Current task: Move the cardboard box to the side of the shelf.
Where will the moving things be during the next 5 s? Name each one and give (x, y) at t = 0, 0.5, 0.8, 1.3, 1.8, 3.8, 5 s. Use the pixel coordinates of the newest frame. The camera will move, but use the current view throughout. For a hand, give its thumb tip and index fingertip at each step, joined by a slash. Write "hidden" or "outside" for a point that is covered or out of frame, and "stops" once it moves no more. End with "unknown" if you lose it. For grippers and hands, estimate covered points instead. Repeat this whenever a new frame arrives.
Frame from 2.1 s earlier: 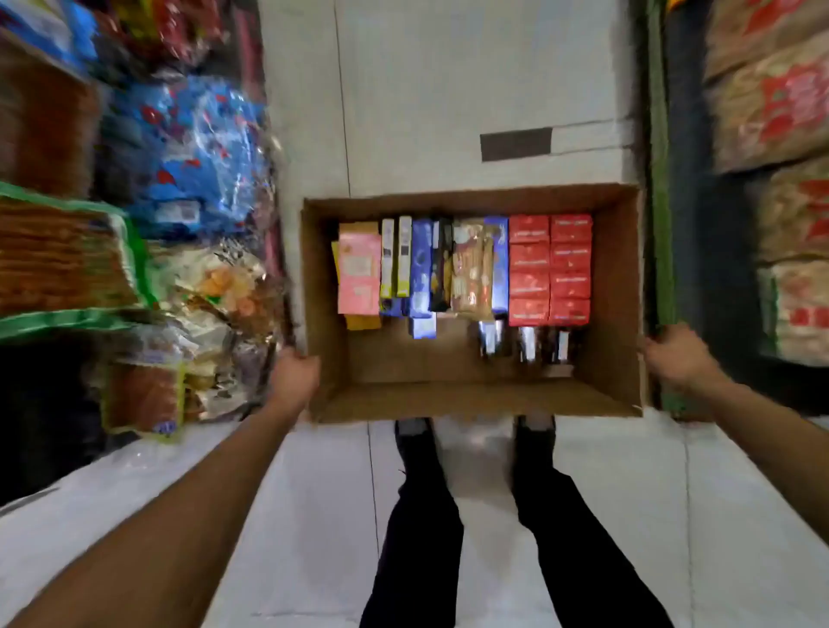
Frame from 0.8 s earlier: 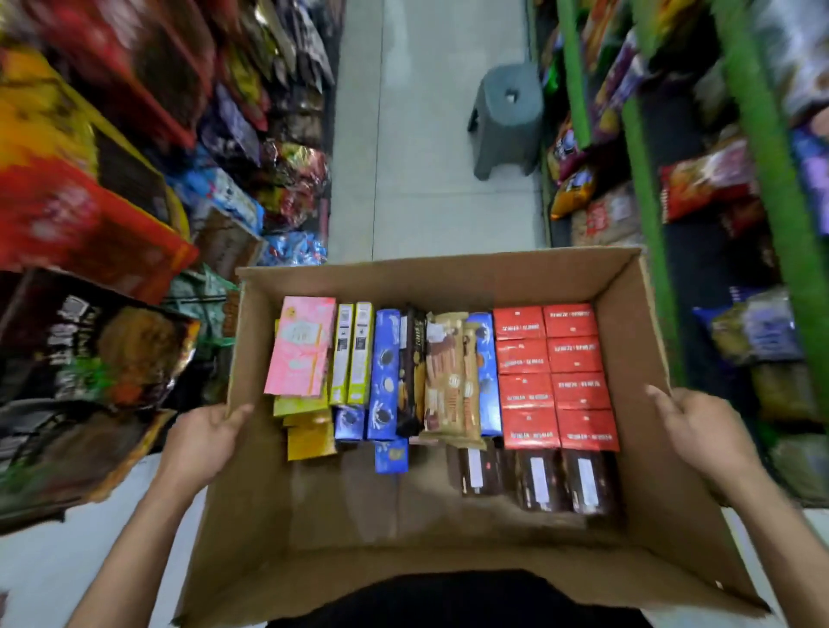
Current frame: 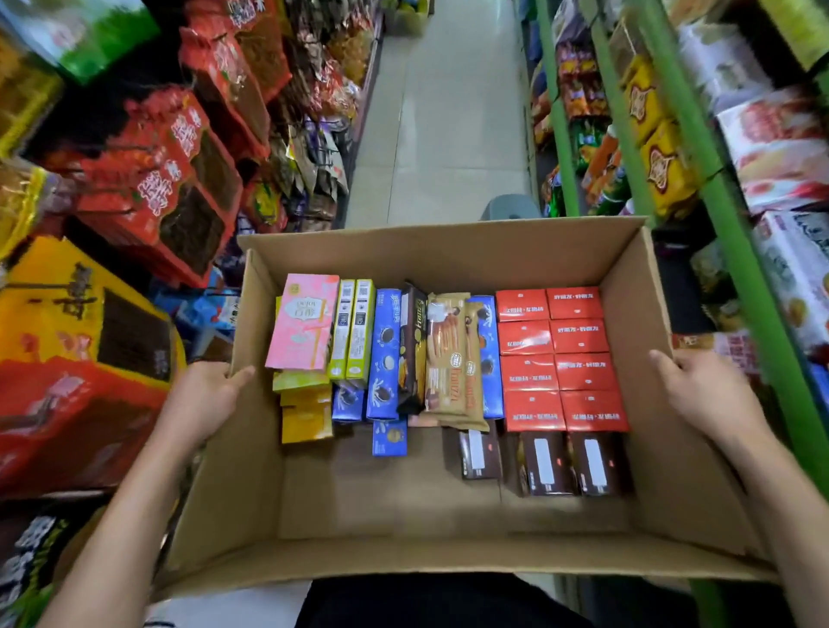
open cardboard box: (451, 408) (444, 211) (457, 113) (436, 22) outside outside (414, 27)
left hand: (247, 369)/(225, 400) (290, 172)/(274, 186) (312, 69)/(300, 72) outside outside outside (403, 49)/(410, 47)
right hand: (655, 353)/(672, 390) (599, 162)/(610, 187) (596, 65)/(604, 86) outside outside outside outside

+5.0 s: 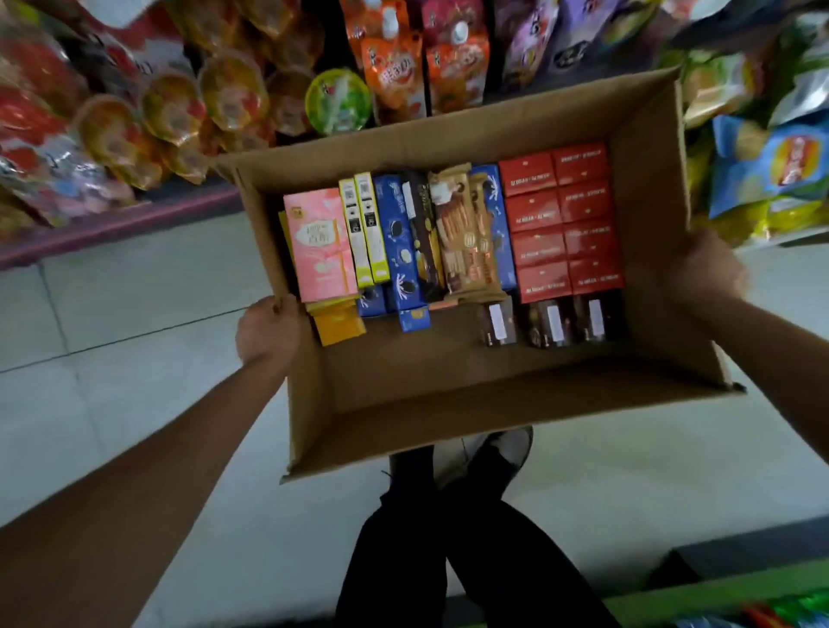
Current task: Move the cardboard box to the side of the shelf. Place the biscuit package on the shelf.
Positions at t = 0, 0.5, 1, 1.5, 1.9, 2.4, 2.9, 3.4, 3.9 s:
open cardboard box: (473, 278) (469, 282) (483, 260) stops
tan Franzzi biscuit pack: (460, 233) (460, 233) (460, 233) (460, 233) (461, 228) (507, 257) (498, 231) (553, 252) hidden
tan Franzzi biscuit pack: (484, 236) (484, 236) (484, 236) (484, 236) (482, 228) (491, 302) (471, 241) (518, 263) outside
dark brown Franzzi biscuit pack: (424, 236) (424, 236) (424, 236) (424, 236) (423, 222) (469, 253) (444, 227) (485, 252) (791, 298)
dark brown Franzzi biscuit pack: hidden hidden hidden hidden hidden (430, 228) (424, 227) (459, 249) (800, 243)
left hand: (283, 298)/(286, 327) (282, 306)/(262, 299) (440, 300)/(431, 295) (387, 300)/(387, 300) (452, 252)/(417, 231) (466, 280)/(457, 257) (464, 233)/(416, 241) (509, 251)/(435, 251) outside/(703, 241)
right hand: (668, 251)/(687, 250) (615, 290)/(631, 254) (598, 332)/(595, 300) (511, 298)/(509, 281) (468, 243)/(488, 233) (478, 286)/(477, 275) (474, 261)/(468, 251) (529, 271)/(511, 258) unknown

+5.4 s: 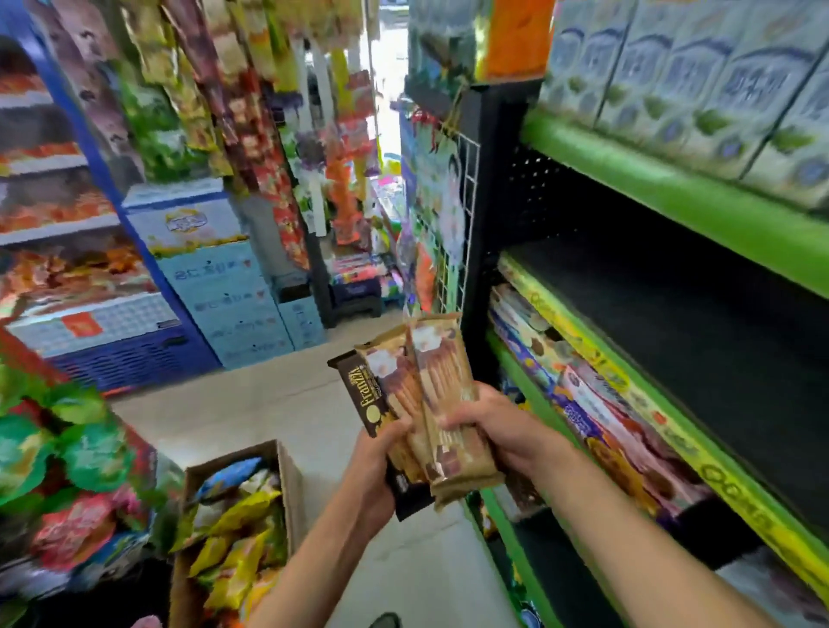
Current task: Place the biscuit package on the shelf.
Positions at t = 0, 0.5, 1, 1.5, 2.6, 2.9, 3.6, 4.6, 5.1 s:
tan Franzzi biscuit pack: (449, 404) (446, 316) (471, 310) (478, 281) (497, 298) (501, 294) (504, 290) (490, 280) (584, 267)
tan Franzzi biscuit pack: (403, 408) (418, 333) (454, 335) (458, 325) (463, 333) (466, 330) (467, 325) (461, 319) (534, 283)
dark brown Franzzi biscuit pack: (381, 430) (397, 335) (431, 344) (427, 333) (427, 343) (430, 339) (431, 333) (428, 325) (493, 296)
left hand: (421, 423)/(420, 405) (440, 353)/(454, 347) (466, 347)/(485, 343) (462, 342)/(477, 325) (460, 350)/(479, 337) (463, 346)/(481, 331) (462, 339)/(479, 327) (463, 327)/(476, 320) (539, 287)/(520, 296)
right hand: (438, 429)/(428, 400) (440, 322)/(463, 304) (448, 361)/(508, 304) (495, 332)/(516, 292) (547, 363)/(537, 316) (552, 357)/(542, 313) (554, 353)/(538, 310) (512, 339)/(528, 300) (615, 296)/(620, 276)

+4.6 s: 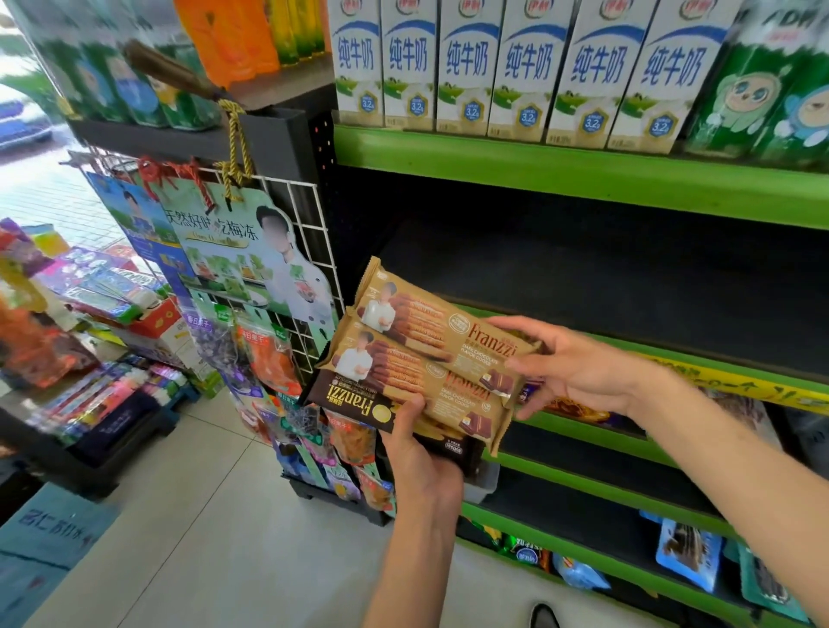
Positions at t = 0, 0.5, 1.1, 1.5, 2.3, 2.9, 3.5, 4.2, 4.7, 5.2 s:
tan Franzzi biscuit pack: (444, 330) (494, 258) (455, 268) (458, 270) (449, 264) stops
tan Franzzi biscuit pack: (417, 386) (449, 304) (444, 334) (437, 333) (459, 246) (436, 251) (427, 249) (449, 250) stops
dark brown Franzzi biscuit pack: (394, 421) (424, 343) (421, 376) (413, 376) (413, 376) (407, 401) (411, 384) (423, 378) (436, 354) (429, 344)
dark brown Franzzi biscuit pack: hidden hidden hidden hidden (410, 342) (413, 363) (411, 347) (431, 338) (477, 321) (503, 348)
left hand: (431, 393)/(411, 373) (460, 305)/(430, 322) (455, 336)/(429, 350) (446, 338)/(424, 345) (437, 344)/(417, 349) (434, 372)/(421, 372) (435, 355)/(421, 357) (454, 353)/(438, 352) (476, 342)/(457, 330) (453, 349)/(438, 321)
right hand: (505, 374)/(479, 326) (515, 277)/(502, 258) (469, 271)/(457, 268) (479, 279)/(461, 268) (494, 293)/(489, 235) (469, 257)/(456, 245) (432, 270)/(435, 257) (451, 287)/(442, 279) (502, 354)/(485, 322) (501, 370)/(493, 322)

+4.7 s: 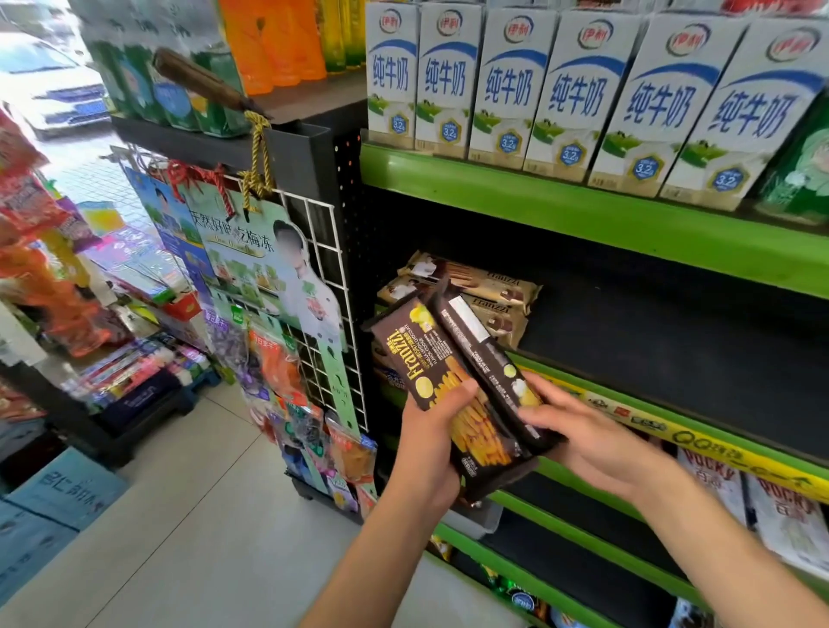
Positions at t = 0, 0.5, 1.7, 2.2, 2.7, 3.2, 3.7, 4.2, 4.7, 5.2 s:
dark brown Franzzi biscuit pack: (440, 395) (434, 386) (440, 389) (445, 393) (453, 398) (452, 405) (447, 389) (463, 377) (410, 363) (389, 392)
dark brown Franzzi biscuit pack: (490, 366) (514, 401) (496, 461) (483, 465) (483, 473) (481, 481) (530, 504) (506, 453) (478, 354) (496, 431)
left hand: (485, 390)/(468, 370) (457, 397)/(448, 360) (425, 406)/(450, 349) (430, 409)/(465, 347) (435, 414)/(472, 353) (432, 419)/(470, 360) (439, 411)/(466, 370) (503, 411)/(486, 359) (436, 353)/(438, 335) (418, 382)/(427, 356)
right hand: (511, 410)/(498, 368) (507, 427)/(508, 368) (552, 396)/(531, 385) (553, 421)/(533, 403) (559, 434)/(538, 411) (561, 437)/(540, 416) (567, 412)/(550, 396) (513, 373)/(521, 348) (561, 389)/(547, 368) (552, 382)/(536, 372)

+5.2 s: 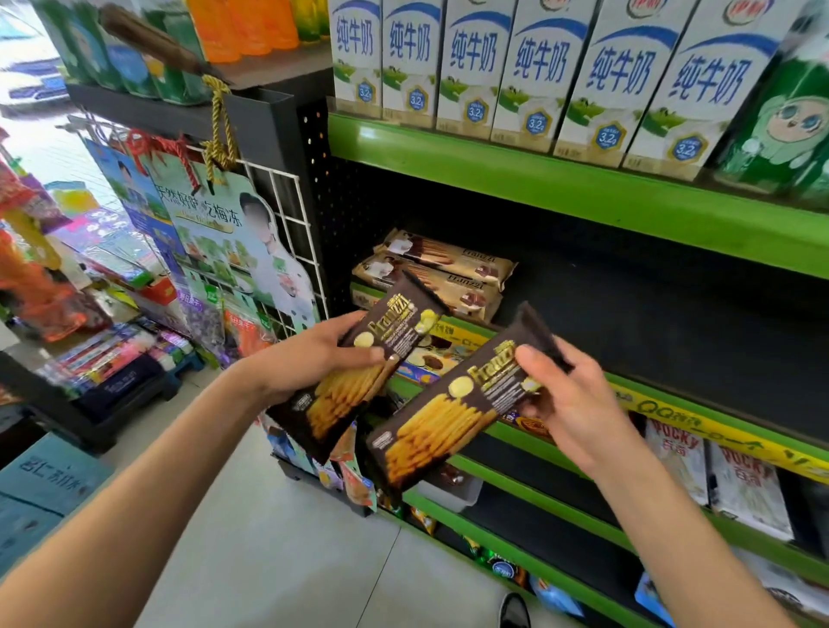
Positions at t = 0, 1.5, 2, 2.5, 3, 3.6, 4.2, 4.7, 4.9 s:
dark brown Franzzi biscuit pack: (360, 366) (340, 330) (342, 378) (344, 382) (387, 353) (510, 248) (469, 224) stops
dark brown Franzzi biscuit pack: (464, 401) (510, 301) (473, 236) (458, 235) (455, 234) (455, 234) (455, 234) (461, 236) (462, 235)
left hand: (388, 356)/(399, 330) (377, 331)/(372, 255) (378, 374)/(374, 293) (379, 383)/(381, 306) (417, 364)/(422, 292) (446, 254)/(446, 225) (461, 274)/(467, 263) (430, 221)/(418, 215) (427, 231)/(426, 223)
right hand: (517, 352)/(504, 344) (577, 306)/(567, 304) (523, 245)/(526, 249) (500, 245)/(500, 240) (505, 242)/(504, 237) (559, 255)/(558, 255) (530, 221)/(554, 221) (500, 235)/(507, 227) (500, 234)/(506, 227)

